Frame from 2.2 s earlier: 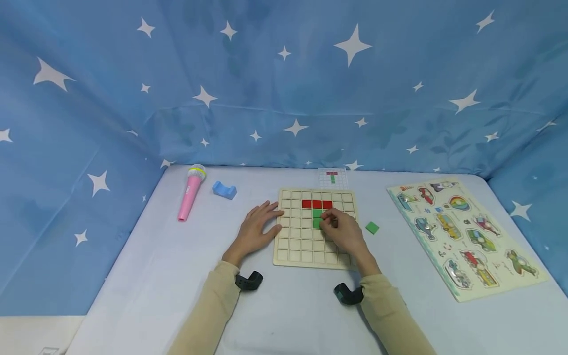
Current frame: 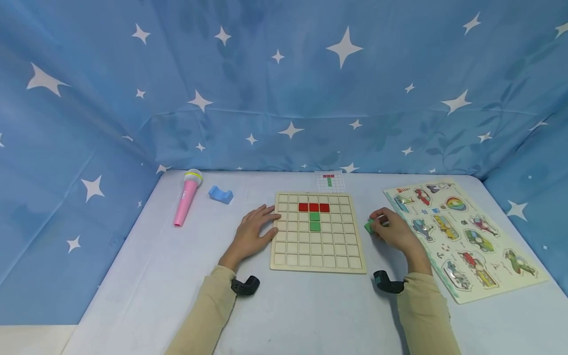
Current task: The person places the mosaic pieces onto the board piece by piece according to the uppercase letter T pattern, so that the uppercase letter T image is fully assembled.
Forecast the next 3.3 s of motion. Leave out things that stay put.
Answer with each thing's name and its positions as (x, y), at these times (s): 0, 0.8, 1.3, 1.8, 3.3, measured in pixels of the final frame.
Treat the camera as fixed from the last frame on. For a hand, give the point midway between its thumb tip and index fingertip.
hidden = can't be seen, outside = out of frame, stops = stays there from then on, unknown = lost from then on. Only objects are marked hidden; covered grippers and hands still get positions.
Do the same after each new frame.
green square mosaic tile: (369, 227) (360, 221) (350, 220) (341, 220) (317, 235)
right hand: (377, 222) (370, 216) (359, 216) (350, 217) (324, 233)

